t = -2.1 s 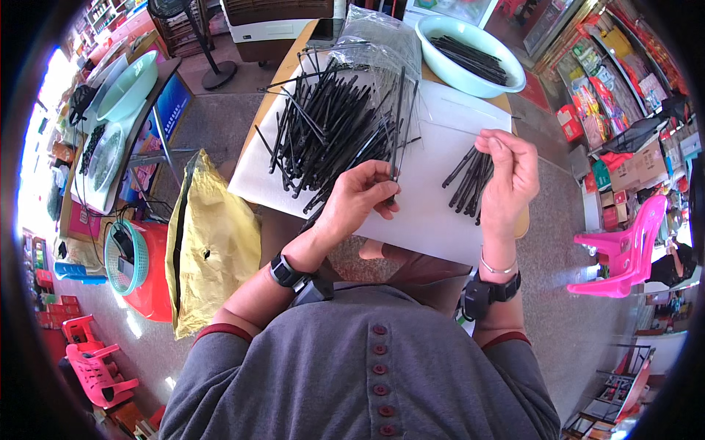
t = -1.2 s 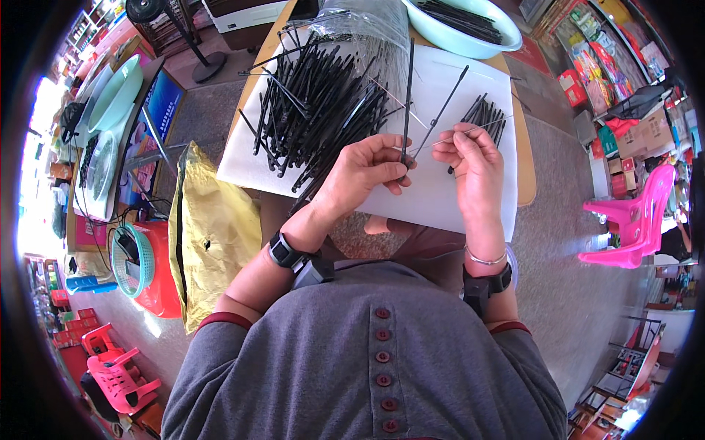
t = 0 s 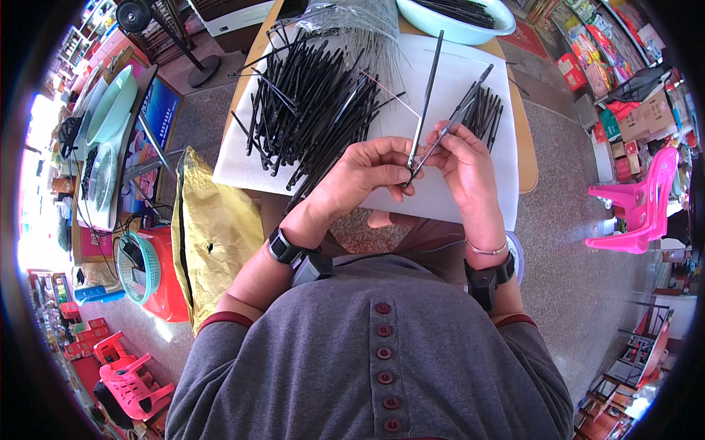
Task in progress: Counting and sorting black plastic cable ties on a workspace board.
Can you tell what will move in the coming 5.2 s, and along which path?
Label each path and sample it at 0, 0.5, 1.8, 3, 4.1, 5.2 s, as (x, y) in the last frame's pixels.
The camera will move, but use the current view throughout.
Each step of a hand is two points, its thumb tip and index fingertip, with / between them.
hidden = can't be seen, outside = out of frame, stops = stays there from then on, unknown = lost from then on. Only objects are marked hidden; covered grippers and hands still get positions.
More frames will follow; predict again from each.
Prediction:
black hinged rib: (425, 104) (423, 103) (407, 103) (412, 111) hidden hidden
thin silver wire: (449, 128) (454, 121) (443, 120) (439, 116) hidden hidden
thin silver wire: (391, 93) (391, 93) (391, 93) (391, 93) (390, 79) (433, 104)
left hand: (408, 171)/(420, 152) (405, 172)/(416, 151) (405, 158)/(400, 158) (415, 150)/(411, 145) (349, 152)/(362, 134) (348, 143)/(356, 123)
right hand: (447, 132)/(438, 128) (457, 129)/(449, 124) (427, 137)/(423, 133) (429, 130)/(429, 132) (410, 88)/(408, 89) (453, 100)/(436, 93)

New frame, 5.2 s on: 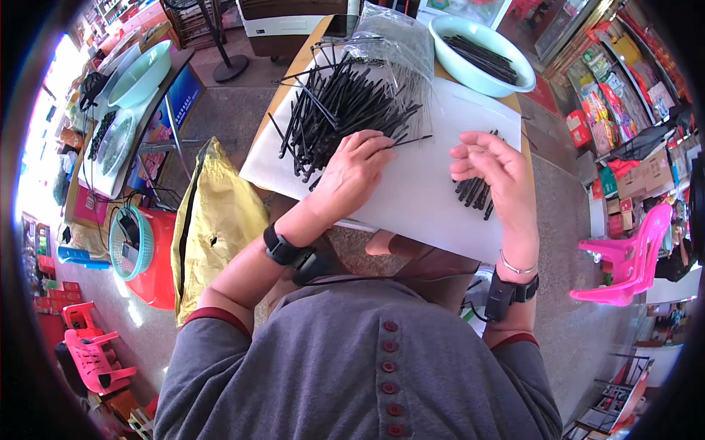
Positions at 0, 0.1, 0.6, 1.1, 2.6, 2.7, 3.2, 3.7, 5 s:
black hinged rib: hidden hidden hidden (323, 61) (344, 56) (348, 52) (359, 40) (350, 60) (435, 132)
thin silver wire: (463, 146) (466, 148) (459, 138) (438, 152) (435, 163) (437, 161) (446, 148) (445, 150) (474, 162)
left hand: (377, 167)/(388, 151) (369, 164)/(381, 149) (279, 115)/(273, 102) (329, 121)/(319, 103) (297, 59)/(294, 62) (304, 47)/(300, 48) (325, 20)/(323, 16) (306, 48)/(310, 41) (421, 185)/(422, 173)
right hand: (479, 146)/(465, 138) (491, 144)/(474, 140) (447, 141)/(435, 147) (431, 155)/(421, 162) (427, 162)/(417, 166) (428, 162)/(417, 167) (427, 160)/(416, 166) (427, 161)/(417, 167) (451, 179)/(448, 172)

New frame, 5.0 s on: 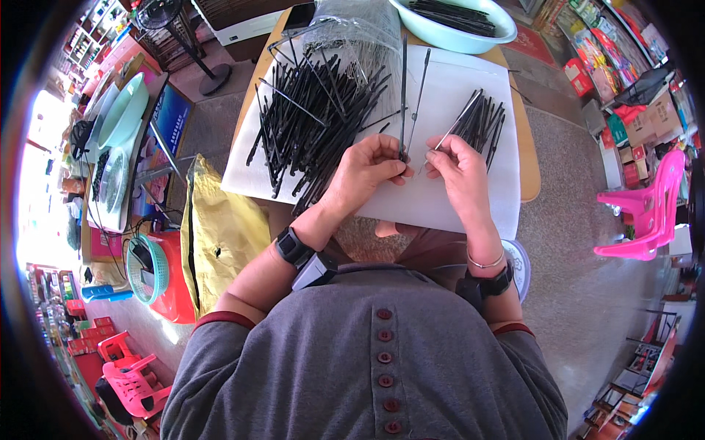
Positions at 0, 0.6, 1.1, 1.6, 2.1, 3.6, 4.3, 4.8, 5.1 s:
black hinged rib: (403, 104) (404, 111) (410, 112) (419, 113) (396, 120) hidden hidden hidden hidden
thin silver wire: (452, 130) (436, 134) (438, 133) (439, 132) (433, 132) hidden hidden hidden hidden
thin silver wire: hidden hidden hidden hidden hidden hidden (419, 92) (429, 103) (447, 132)
left hand: (401, 164)/(400, 151) (402, 175)/(404, 160) (405, 178)/(407, 165) (410, 172)/(404, 171) (410, 168)/(410, 165) (378, 165)/(377, 141) (382, 167)/(384, 150) stops
right hand: (434, 152)/(430, 144) (434, 140)/(428, 138) (432, 136)/(423, 134) (427, 147)/(422, 143) (430, 145)/(421, 140) (459, 108)/(469, 104) (441, 125)/(440, 114) (457, 120)/(445, 126) (461, 154)/(446, 145)

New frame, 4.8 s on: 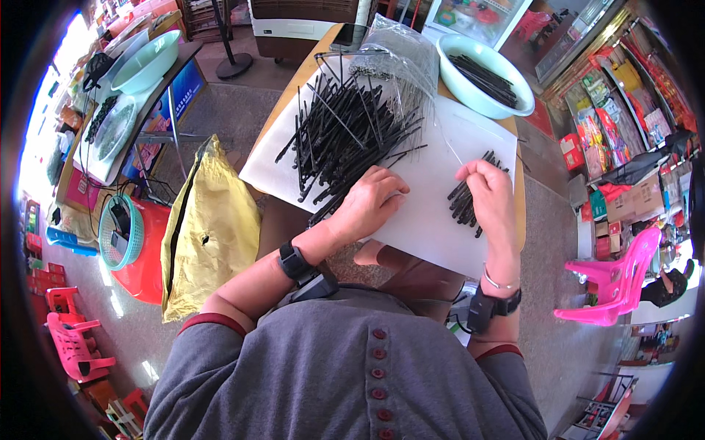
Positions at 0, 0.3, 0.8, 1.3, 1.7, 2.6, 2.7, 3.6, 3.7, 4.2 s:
black hinged rib: hidden hidden hidden (380, 113) (414, 135) (420, 146) (421, 147) (435, 155) (438, 158) (424, 154)
thin silver wire: (455, 154) (474, 183) (451, 146) (443, 149) (436, 151) (463, 179) (462, 185) (450, 176) (450, 173) (453, 171)
left hand: (397, 200)/(403, 189) (401, 198)/(406, 189) (354, 155)/(356, 148) (389, 189)/(393, 183) (414, 181)/(418, 176) (409, 196)/(411, 189) (409, 200)/(413, 187) (411, 212)/(421, 195) (411, 215)/(422, 198) (411, 205)/(407, 201)
right hand: (475, 175)/(463, 177) (482, 203)/(470, 193) (442, 145)/(437, 145) (387, 128)/(395, 137) (419, 168)/(415, 171) (452, 195)/(450, 190) (452, 196)/(452, 190) (442, 179)/(437, 176) (438, 180)/(432, 177) (444, 178)/(439, 175)

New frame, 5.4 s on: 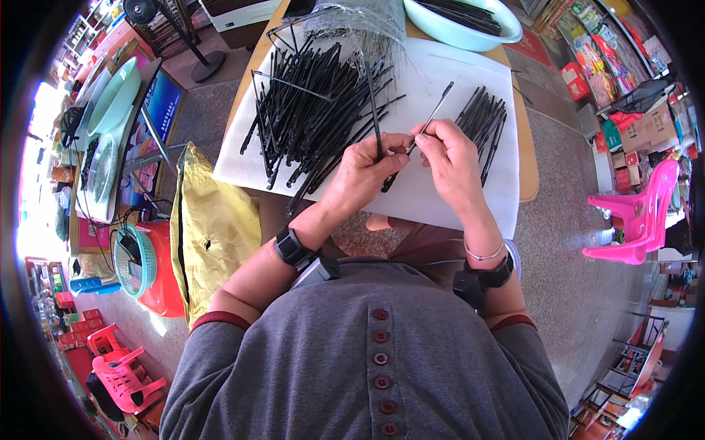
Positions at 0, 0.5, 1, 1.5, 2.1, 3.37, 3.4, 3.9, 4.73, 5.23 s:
black hinged rib: (374, 115) (421, 118) hidden hidden hidden hidden hidden hidden hidden hidden
black hinged rib: (292, 86) (292, 86) (292, 86) (315, 81) (385, 102) (370, 88) (371, 88) (373, 88) (371, 89) (384, 93)
thin silver wire: (424, 126) (427, 110) hidden hidden hidden hidden hidden hidden hidden hidden
thin silver wire: hidden hidden hidden hidden hidden hidden hidden (422, 47) (446, 84) (470, 73)
left hand: (404, 161)/(410, 148) (419, 181)/(408, 166) (404, 175)/(405, 165) (360, 140)/(372, 130) (378, 148)/(387, 152) (380, 147)/(389, 137) (380, 147)/(388, 137) (384, 148)/(389, 138) (381, 150)/(386, 135) (385, 156)/(390, 134)
right hand: (422, 135)/(419, 135) (406, 140)/(416, 122) (433, 99)/(444, 81) (373, 99)/(371, 96) (372, 136)/(376, 122) (438, 100)/(440, 100) (442, 105)/(445, 105) (435, 48)/(441, 49) (468, 73)/(475, 75) (464, 74)/(463, 74)

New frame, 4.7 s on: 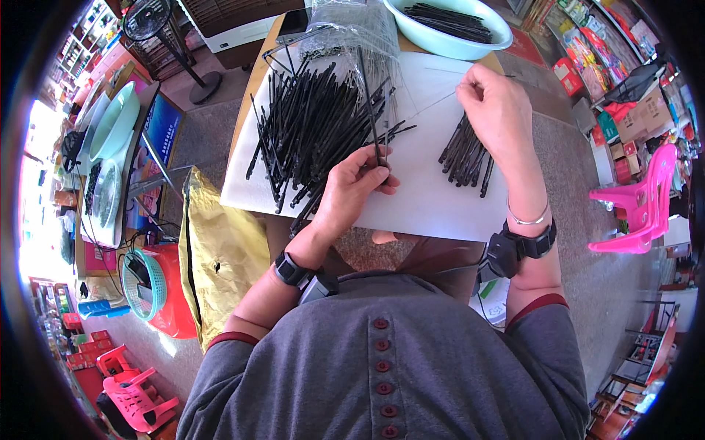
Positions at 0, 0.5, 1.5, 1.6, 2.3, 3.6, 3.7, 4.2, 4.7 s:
black hinged rib: (370, 108) (382, 111) (407, 119) (407, 119) (404, 118) (391, 134) (390, 134) (390, 139) (492, 151)
thin silver wire: (443, 99) (465, 86) (429, 133) (429, 133) (423, 141) (432, 142) (430, 142) (416, 133) (494, 143)
left hand: (383, 168)/(388, 153) (387, 173)/(391, 152) (391, 185)/(398, 161) (391, 186)/(398, 162) (395, 189)/(400, 174) (402, 179)/(403, 177) (403, 179)/(404, 178) (400, 179)/(401, 172) (381, 182)/(380, 158)
right hand: (463, 87)/(470, 88) (460, 87)/(459, 87) (427, 135)/(423, 136) (426, 135)/(422, 137) (415, 138)/(413, 139) (423, 156)/(415, 154) (421, 155)/(415, 153) (395, 153)/(404, 140) (490, 127)/(497, 127)

